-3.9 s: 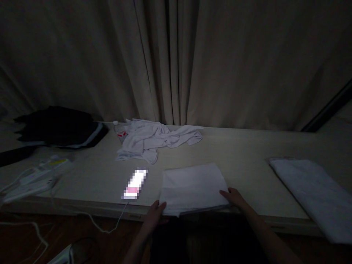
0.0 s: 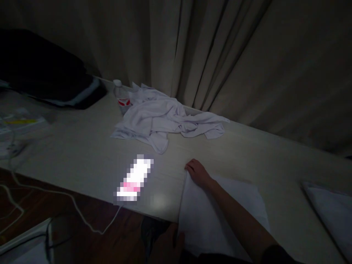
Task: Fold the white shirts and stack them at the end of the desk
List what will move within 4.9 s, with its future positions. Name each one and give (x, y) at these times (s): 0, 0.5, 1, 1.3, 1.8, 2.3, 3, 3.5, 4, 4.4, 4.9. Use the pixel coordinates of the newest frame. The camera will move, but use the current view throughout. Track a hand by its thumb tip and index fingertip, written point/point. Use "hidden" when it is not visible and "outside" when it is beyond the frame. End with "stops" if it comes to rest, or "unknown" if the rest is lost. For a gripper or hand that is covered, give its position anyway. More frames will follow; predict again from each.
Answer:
folded white shirt: (223, 216) (250, 214) (249, 213) (248, 216) (256, 215) (256, 215) (250, 215) (232, 207) (232, 209) (226, 206) (227, 209)
left hand: (181, 232)/(183, 232) (213, 228)/(209, 222) (212, 231)/(212, 242) (209, 231)/(206, 236) (229, 248)/(223, 257) (232, 242)/(228, 252) (216, 226)/(209, 228) unknown
right hand: (186, 166)/(185, 169) (214, 166)/(211, 168) (211, 170)/(210, 170) (210, 168)/(210, 169) (234, 218)/(233, 212) (239, 246)/(231, 240) (298, 236)/(295, 232) (279, 232)/(274, 224) (273, 213)/(272, 203) (245, 190)/(247, 181) (243, 206)/(247, 192)

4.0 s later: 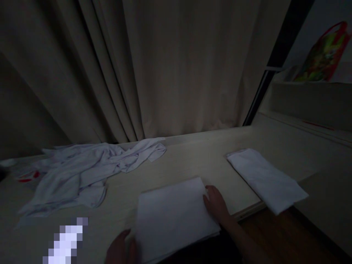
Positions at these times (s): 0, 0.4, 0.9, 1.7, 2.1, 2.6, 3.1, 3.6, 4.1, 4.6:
folded white shirt: (175, 216) (177, 216) (175, 218) (174, 213) (174, 211) (175, 211) (175, 214) (175, 211) (179, 210) (172, 212)
left hand: (135, 239)/(131, 231) (157, 232)/(152, 218) (159, 241)/(154, 222) (154, 257)/(162, 228) (163, 252)/(161, 227) (162, 232)/(157, 216) (160, 203)/(154, 193) (153, 196)/(148, 186) (158, 211)/(162, 204) (150, 263)/(144, 258)
right hand: (206, 196)/(205, 188) (188, 190)/(190, 181) (190, 205)/(190, 192) (192, 219)/(192, 203) (192, 217)/(191, 201) (189, 224)/(188, 206) (183, 192)/(185, 180) (186, 186)/(188, 177) (210, 204)/(204, 196) (210, 231)/(206, 216)

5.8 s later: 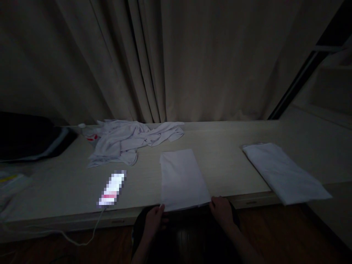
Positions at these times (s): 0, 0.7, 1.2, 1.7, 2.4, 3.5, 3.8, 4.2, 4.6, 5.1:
folded white shirt: (183, 178) (180, 179) (179, 181) (177, 174) (177, 173) (178, 174) (178, 174) (179, 175) (180, 174) (185, 173)
left hand: (164, 204)/(165, 210) (190, 213)/(195, 217) (158, 192)/(159, 196) (162, 160)/(161, 162) (164, 159)/(163, 162) (166, 159)/(166, 163) (165, 159)/(166, 164) (165, 161)/(165, 164) (171, 162)/(171, 162) (177, 158)/(173, 153)
right hand: (212, 201)/(212, 205) (206, 209)/(205, 214) (201, 178)/(198, 177) (166, 152)/(162, 152) (166, 153)/(164, 154) (166, 153)/(164, 156) (166, 154)/(165, 156) (168, 153)/(165, 153) (178, 150)/(176, 149) (193, 150)/(194, 154)

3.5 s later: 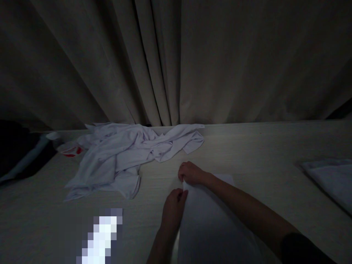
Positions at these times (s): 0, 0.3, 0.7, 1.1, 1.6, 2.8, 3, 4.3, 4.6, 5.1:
folded white shirt: (210, 221) (210, 221) (210, 222) (214, 221) (219, 216) (210, 221) stops
left hand: (187, 191)/(186, 196) (185, 190)/(186, 198) (185, 193)/(184, 196) (194, 196)/(194, 192) (203, 185)/(195, 175) (177, 191)/(176, 187) (180, 191)/(181, 189) (184, 188)/(182, 190) (182, 183)/(185, 188) (185, 181)/(182, 183)
right hand: (184, 177)/(181, 181) (185, 178)/(184, 181) (187, 175)/(183, 174) (204, 173)/(200, 169) (226, 171)/(227, 176) (228, 180)/(228, 180) (235, 192)/(233, 189) (241, 192)/(239, 195) stops

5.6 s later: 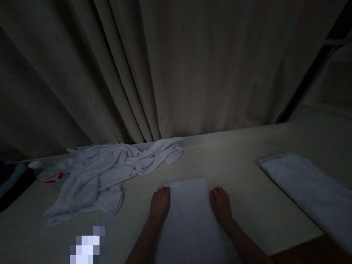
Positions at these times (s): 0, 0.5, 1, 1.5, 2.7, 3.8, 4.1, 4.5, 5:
left hand: (168, 194)/(171, 191) (174, 199)/(171, 187) (175, 201)/(169, 186) (171, 200)/(166, 186) (171, 204)/(163, 186) (152, 186)/(159, 178) (155, 189)/(163, 183) (157, 187)/(163, 183) (151, 190)/(159, 184)
right hand: (212, 192)/(211, 196) (196, 193)/(196, 183) (192, 195)/(194, 183) stops

